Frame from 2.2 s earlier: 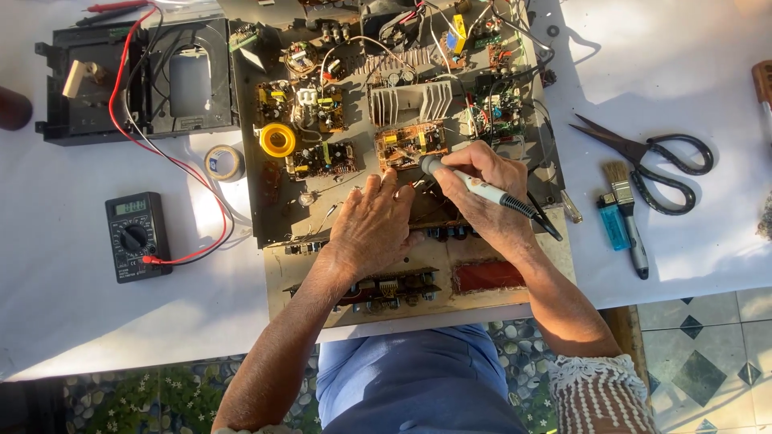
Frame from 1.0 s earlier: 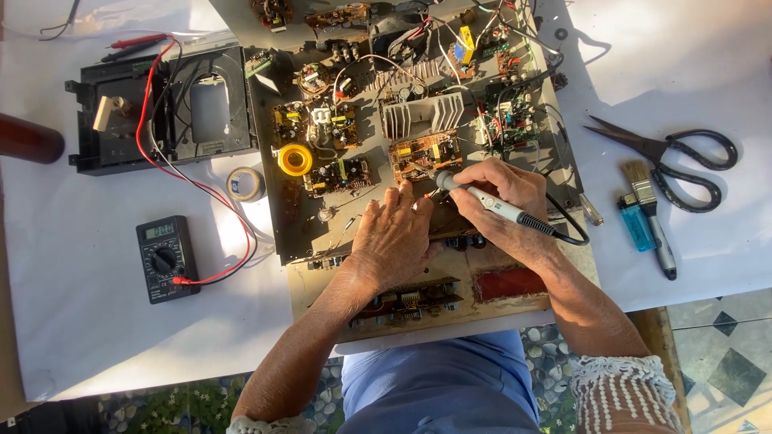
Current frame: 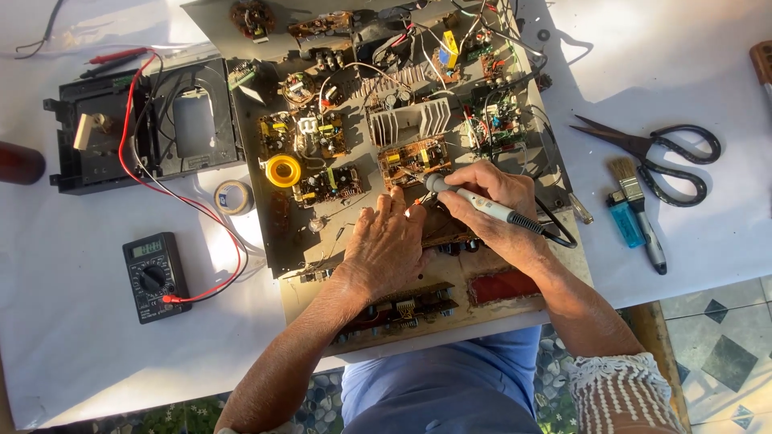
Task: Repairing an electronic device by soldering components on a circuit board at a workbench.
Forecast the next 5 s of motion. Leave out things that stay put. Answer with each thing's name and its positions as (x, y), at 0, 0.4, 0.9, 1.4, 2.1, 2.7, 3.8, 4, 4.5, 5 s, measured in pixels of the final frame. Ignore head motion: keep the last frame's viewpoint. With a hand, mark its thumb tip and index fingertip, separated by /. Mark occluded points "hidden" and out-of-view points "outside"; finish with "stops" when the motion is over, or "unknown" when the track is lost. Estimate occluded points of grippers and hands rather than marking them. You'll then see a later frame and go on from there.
grey and white soldering iron: (468, 197) (465, 196) (465, 195) (459, 194) (475, 182) (490, 176) (468, 185) (461, 189) (467, 192) (448, 211)
right hand: (444, 194)/(447, 180) (438, 202)/(435, 189) (443, 204)/(443, 180) (440, 211)/(431, 174) (447, 187)/(455, 169) (469, 168)/(469, 154) (459, 187)/(449, 167) (456, 192)/(446, 170) (448, 202)/(439, 174) (428, 217)/(417, 193)

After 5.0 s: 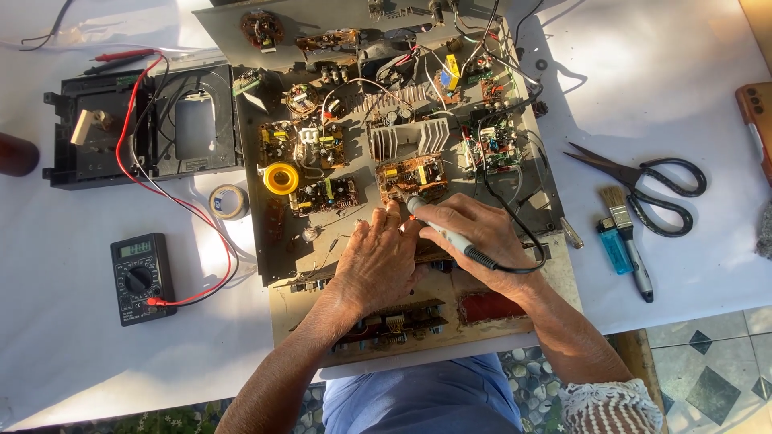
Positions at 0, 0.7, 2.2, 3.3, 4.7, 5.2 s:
grey and white soldering iron: (442, 229) (449, 214) (451, 211) (469, 194) (457, 188) (455, 182)
right hand: (422, 234)/(412, 209) (428, 210)/(420, 183) (442, 201)/(439, 178) (455, 197)/(454, 178) (432, 202)/(439, 180) (426, 201)/(433, 171)

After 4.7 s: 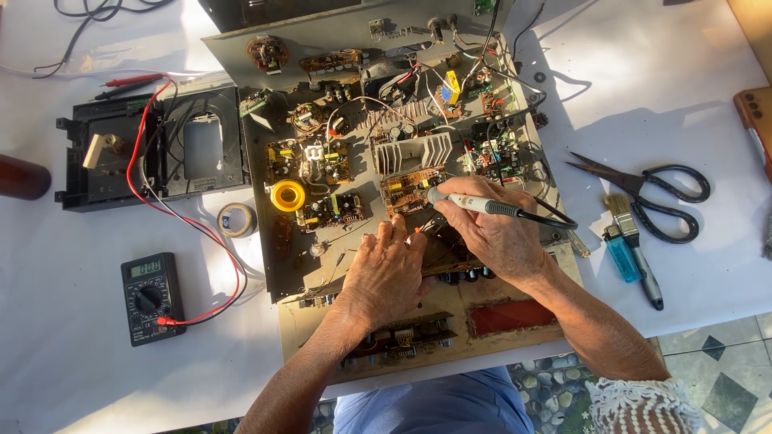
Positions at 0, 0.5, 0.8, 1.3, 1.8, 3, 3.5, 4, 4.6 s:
grey and white soldering iron: (461, 201) (459, 196) (460, 196) (462, 197) (460, 197) (459, 194) (459, 189) (458, 205) (454, 218)
right hand: (436, 216)/(443, 194) (430, 215)/(437, 186) (432, 216)/(437, 188) (435, 218)/(438, 190) (439, 219)/(439, 193) (432, 193)/(435, 176) (433, 197)/(437, 174) (433, 205)/(437, 192) (435, 210)/(430, 206)

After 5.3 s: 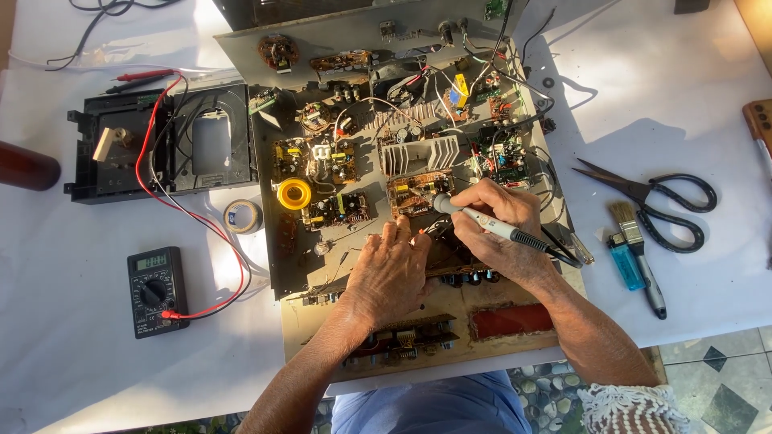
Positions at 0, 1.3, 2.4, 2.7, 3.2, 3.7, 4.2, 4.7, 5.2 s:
grey and white soldering iron: (476, 217) (471, 210) (489, 194) (558, 192) (762, 86) (608, 137) (582, 138) (579, 141) (569, 137)
left hand: (434, 295)/(415, 247) (436, 292)/(415, 247) (437, 291)/(414, 248) (438, 289)/(416, 248) (427, 297)/(417, 249) (419, 312)/(411, 257) (413, 305)/(406, 259) stops
right hand: (459, 212)/(455, 203) (453, 206)/(451, 199) (464, 184)/(461, 181) (521, 191)/(514, 178) outside (631, 121)/(614, 128) (591, 129)/(586, 135) (591, 131)/(592, 135) (586, 117)/(590, 133)

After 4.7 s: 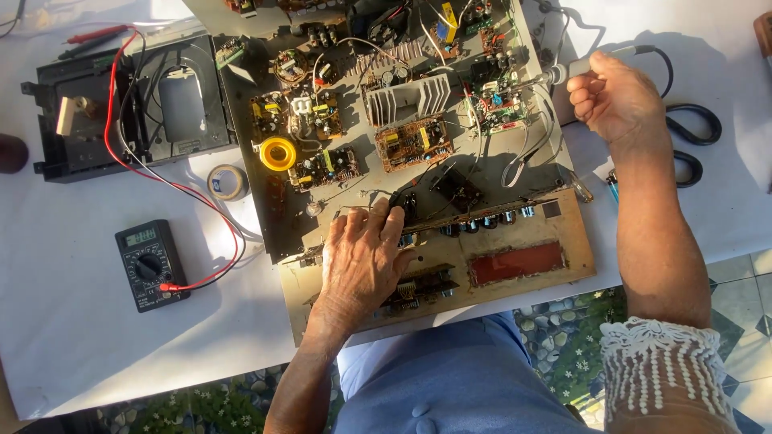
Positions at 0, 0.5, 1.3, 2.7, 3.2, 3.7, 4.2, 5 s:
grey and white soldering iron: (577, 68) (566, 60) (382, 31) (377, 77) (379, 50) (371, 67) (366, 88) (362, 87)
yellow solder spool: (277, 153) (277, 153) (279, 150) (192, 209) stops
left hand: (409, 251)/(398, 210) (409, 256)/(397, 211) (262, 162)/(274, 136) (291, 147)/(289, 124) (325, 126)/(307, 95) (298, 136)/(303, 127) (309, 173)/(304, 151) (324, 182)/(308, 144)
right hand: (590, 55)/(592, 60) (585, 33)/(590, 52) (371, 22)/(369, 30) (353, 74)/(355, 97) (356, 50)/(355, 58) (344, 62)/(346, 73) (337, 99)/(342, 93) (332, 97)/(337, 90)

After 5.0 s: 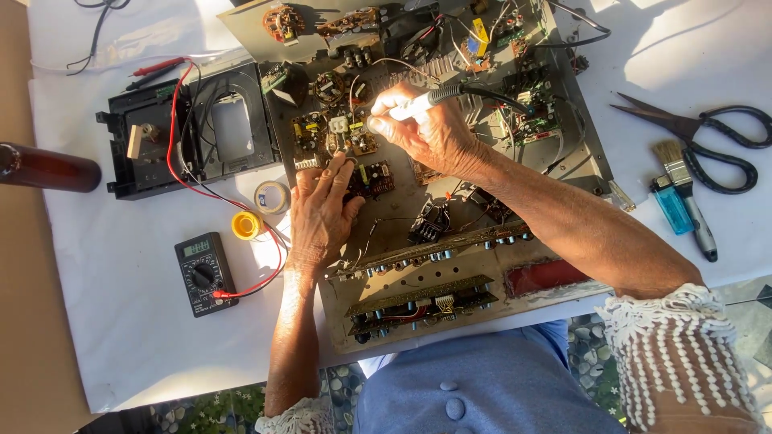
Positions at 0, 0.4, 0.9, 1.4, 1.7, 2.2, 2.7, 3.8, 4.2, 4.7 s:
grey and white soldering iron: (404, 110) (401, 112) (400, 112) (398, 116) (393, 120) (407, 102) (397, 116) (411, 93) (411, 93) (417, 85)
right hand: (375, 119)/(380, 113) (374, 125)/(380, 114) (374, 123)/(382, 113) (378, 119)/(389, 112) (365, 125)/(382, 118) (374, 116)/(385, 104) (375, 116)/(386, 105) (390, 93)/(401, 98) (390, 98)/(402, 97) (391, 93)/(402, 88)

